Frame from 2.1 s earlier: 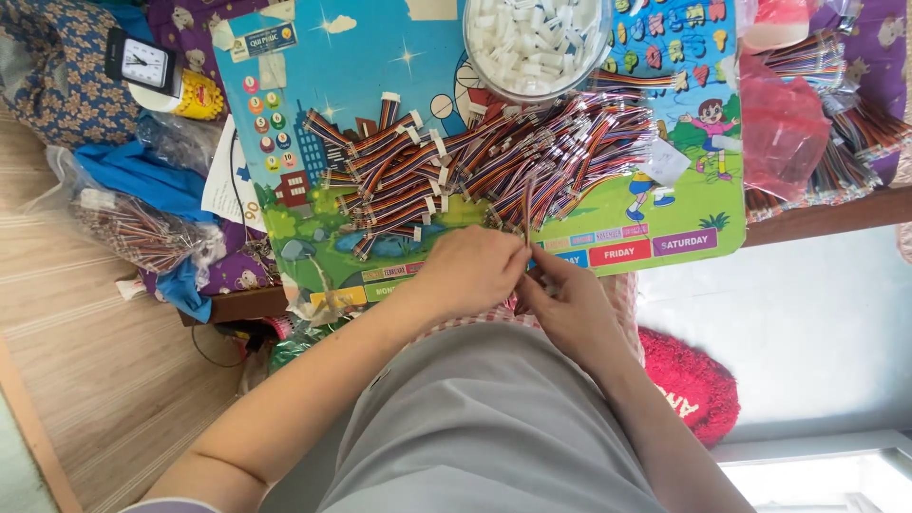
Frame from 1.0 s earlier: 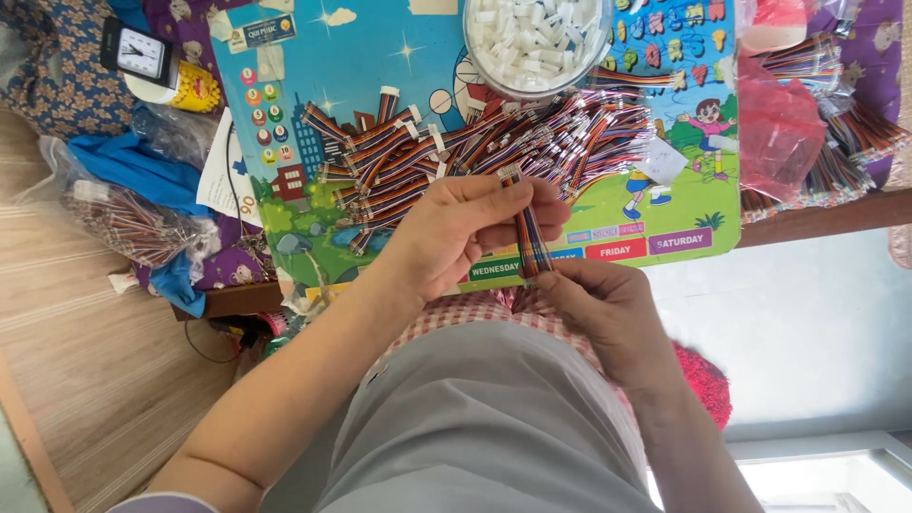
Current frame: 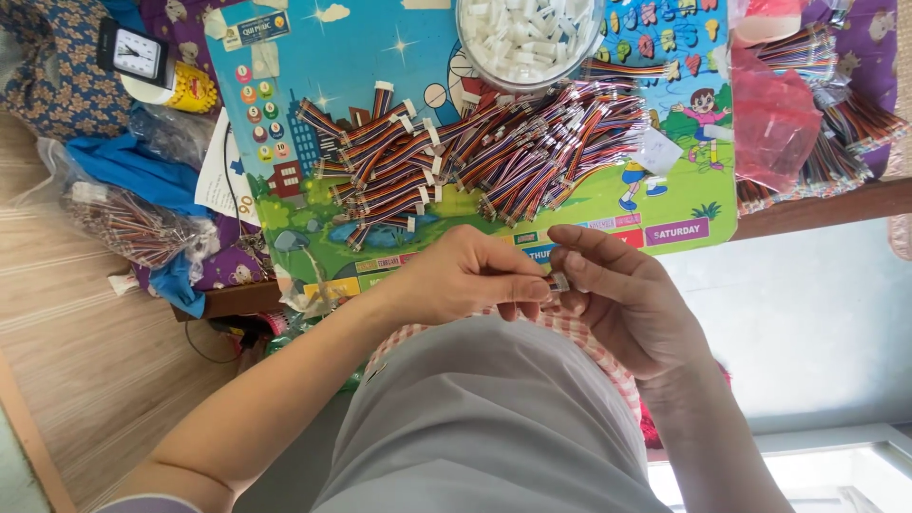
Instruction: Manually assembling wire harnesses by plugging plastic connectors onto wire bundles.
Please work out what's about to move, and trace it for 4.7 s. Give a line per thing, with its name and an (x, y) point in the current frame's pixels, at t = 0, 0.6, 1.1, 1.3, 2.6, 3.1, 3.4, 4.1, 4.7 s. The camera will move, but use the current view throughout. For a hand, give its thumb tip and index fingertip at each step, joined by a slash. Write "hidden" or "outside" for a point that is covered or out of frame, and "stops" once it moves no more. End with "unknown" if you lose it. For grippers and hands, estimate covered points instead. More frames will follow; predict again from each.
multicolored ribbon wire bundle: (516, 284) (511, 277) (495, 285) (494, 289) (488, 278) (494, 258) (497, 256) (486, 261) hidden
white plastic connector: hidden (558, 275) (553, 281) (553, 280) (548, 277) (543, 258) (543, 255) (527, 264) hidden
left hand: (542, 293)/(550, 297) (539, 287)/(544, 290) (525, 291)/(537, 295) (526, 295)/(535, 299) (522, 278)/(535, 283) (523, 263)/(532, 276) (531, 266)/(535, 282) (510, 264)/(499, 289) (464, 200)/(455, 179)
right hand: (571, 265)/(552, 236) (560, 288)/(549, 266) (565, 296)/(551, 282) (560, 294)/(545, 271) (552, 291)/(544, 267) (533, 268)/(540, 253) (534, 269)/(542, 253) (523, 275)/(527, 263) (556, 235)/(544, 236)

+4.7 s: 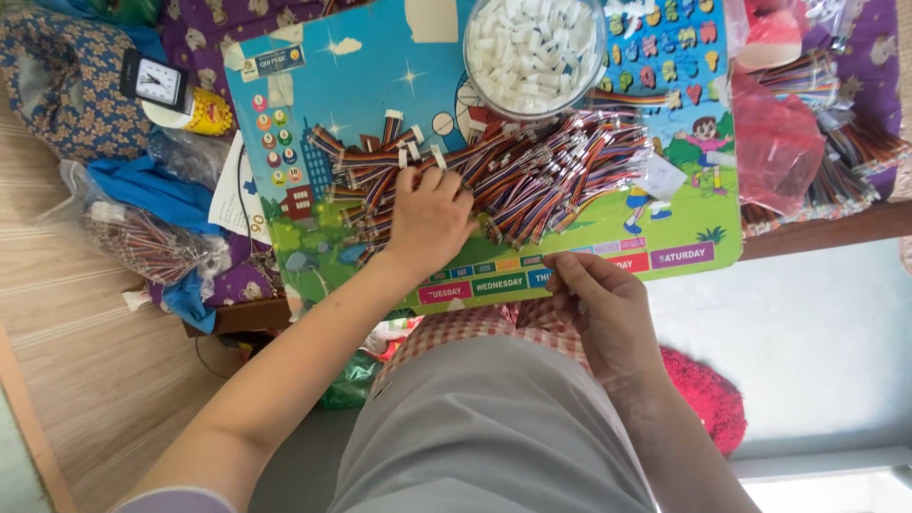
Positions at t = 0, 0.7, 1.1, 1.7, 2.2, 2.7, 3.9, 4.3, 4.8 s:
multicolored ribbon wire bundle: hidden (527, 215) (513, 240) (514, 299) (523, 300) (514, 297) (505, 307) (505, 295) (500, 301)
white plastic connector: hidden hidden hidden hidden (573, 281) (555, 291) (557, 299) (549, 291) (547, 300)
left hand: (472, 223)/(463, 203) (515, 244)/(505, 255) (537, 228)/(545, 227) (563, 276)/(570, 280) (551, 310)/(559, 321) (545, 309)/(550, 318) (541, 313)/(530, 331) (539, 307)/(521, 323) (531, 305)/(508, 335)
right hand: (563, 261)/(551, 261) (519, 253)/(508, 244) (522, 289)/(512, 282) (567, 241)/(560, 240) (579, 293)/(561, 260) (565, 303)/(560, 280) (566, 315)/(558, 289) (547, 305)/(549, 290) (542, 313)/(546, 295)

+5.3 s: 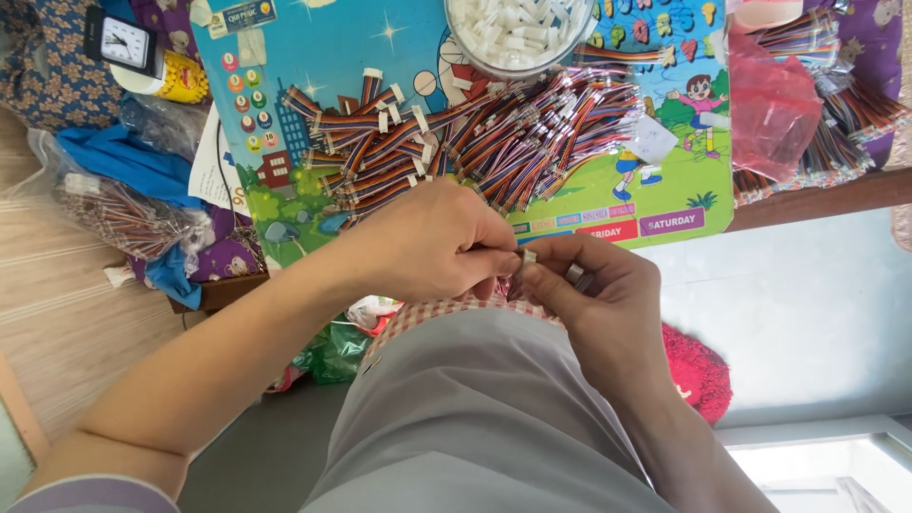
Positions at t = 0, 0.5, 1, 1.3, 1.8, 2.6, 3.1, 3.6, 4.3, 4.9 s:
multicolored ribbon wire bundle: hidden hidden hidden hidden hidden (529, 172) (524, 208) (518, 273) (523, 267) (502, 284)
left hand: (512, 260)/(487, 292) (515, 252)/(489, 269) (438, 154)/(433, 150) (469, 164)/(459, 165) (475, 157)/(456, 165) (540, 200)/(546, 191) (543, 186)/(563, 184) (566, 253)/(570, 258) (558, 244)/(574, 243) (532, 284)/(527, 306)
right hand: (524, 271)/(524, 260) (533, 264)/(531, 252) (530, 240)/(521, 243) (533, 236)/(520, 240) (523, 235)/(508, 240) (524, 223)/(520, 235) (516, 267)/(512, 262) (562, 201)/(556, 212) (575, 215)/(560, 213) (577, 257)/(557, 214)

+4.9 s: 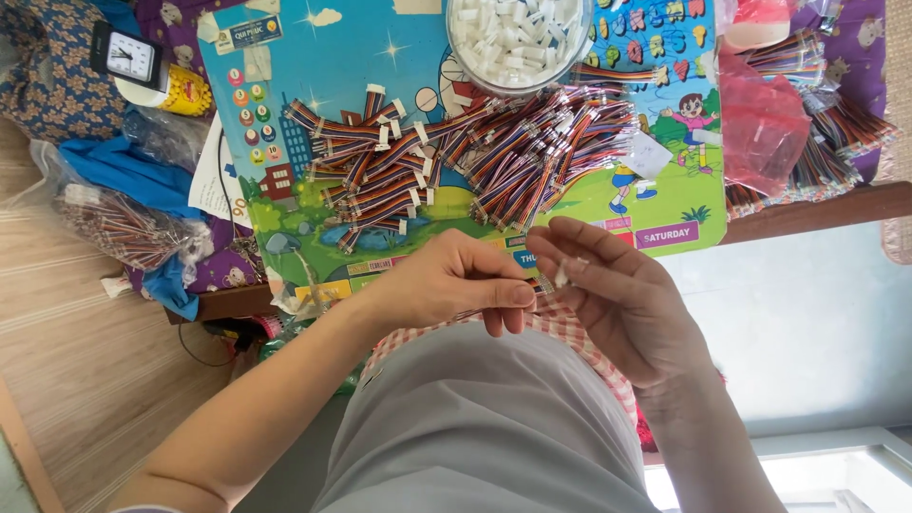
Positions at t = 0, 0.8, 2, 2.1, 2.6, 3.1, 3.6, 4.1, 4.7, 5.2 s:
multicolored ribbon wire bundle: (502, 295) (495, 298) (484, 293) (478, 293) (488, 288) (501, 272) (491, 275) (387, 205) hidden hidden
white plastic connector: (563, 274) (541, 292) (538, 288) (542, 287) (536, 286) (546, 270) (536, 277) (430, 202) hidden hidden
left hand: (532, 295)/(526, 317) (525, 310)/(534, 315) (514, 302)/(519, 307) (516, 301)/(525, 304) (516, 295)/(528, 308) (526, 280)/(527, 304) (515, 275)/(503, 296) (415, 208)/(418, 227) (513, 224)/(518, 220) (553, 231)/(556, 221)
right hand: (574, 268)/(554, 226) (544, 298)/(536, 262) (550, 301)/(537, 277) (545, 299)/(536, 272) (532, 297)/(536, 280) (541, 282)/(545, 267) (529, 292)/(536, 275) (541, 273)/(541, 262) (532, 237)/(535, 244) (534, 252)/(532, 255)

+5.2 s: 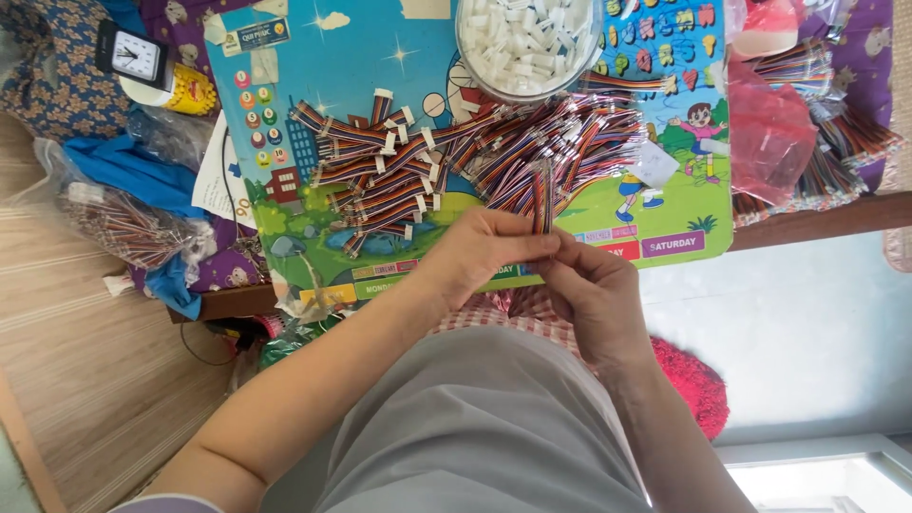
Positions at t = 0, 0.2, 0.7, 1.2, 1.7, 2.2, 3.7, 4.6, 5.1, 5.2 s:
multicolored ribbon wire bundle: (543, 211) (534, 226) (533, 295) (528, 297) (516, 271) (503, 309) (481, 302) (503, 284) (511, 280) (513, 278)
white plastic connector: hidden hidden hidden hidden (578, 270) (542, 295) (548, 291) (547, 288) (554, 278) (555, 277)
left hand: (562, 243)/(565, 232) (549, 204)/(566, 202) (564, 289)/(558, 303) (566, 291)/(557, 309) (550, 260)/(556, 278) (533, 319)/(537, 334) (527, 304)/(516, 316) (524, 298)/(502, 321) (534, 267)/(508, 306) (533, 261)/(498, 297)
right hand: (541, 262)/(540, 266) (527, 280)/(529, 273) (579, 247)/(575, 282) (589, 236)/(573, 289) (584, 277)/(568, 203) (556, 309)/(540, 286) (554, 303)/(550, 281) (542, 301)/(547, 287) (555, 294)/(558, 273) (556, 291)/(561, 271)

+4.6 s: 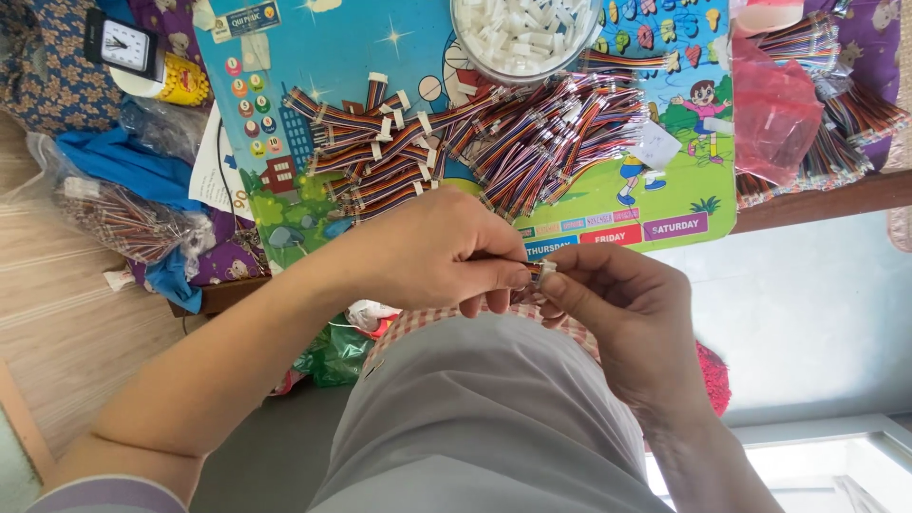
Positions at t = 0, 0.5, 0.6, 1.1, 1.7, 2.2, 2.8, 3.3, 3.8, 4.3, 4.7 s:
multicolored ribbon wire bundle: (502, 268) (510, 264) (512, 261) (511, 257) (493, 252) (410, 199) hidden hidden hidden hidden hidden
white plastic connector: (547, 271) (554, 261) (555, 259) (550, 253) (538, 254) (456, 195) hidden hidden hidden hidden hidden
multicolored ribbon wire bundle: hidden hidden hidden hidden hidden hidden hidden hidden (454, 60) (480, 116) (469, 221)
left hand: (523, 281)/(501, 305) (533, 249)/(507, 289) (532, 243)/(496, 281) (537, 239)/(491, 275) (517, 257)/(493, 283) (445, 197)/(445, 214) (375, 131)/(377, 112) (459, 112)/(455, 100) (466, 60)/(463, 56) (511, 153)/(524, 163) (496, 188)/(523, 189)
right hand: (542, 284)/(547, 270) (555, 277)/(558, 255) (556, 274)/(561, 254) (554, 270)/(554, 248) (535, 271)/(544, 256) (538, 214)/(535, 209) (486, 33)/(498, 20) outside (516, 58)/(490, 90) (485, 187)/(475, 191) (543, 212)/(532, 234)

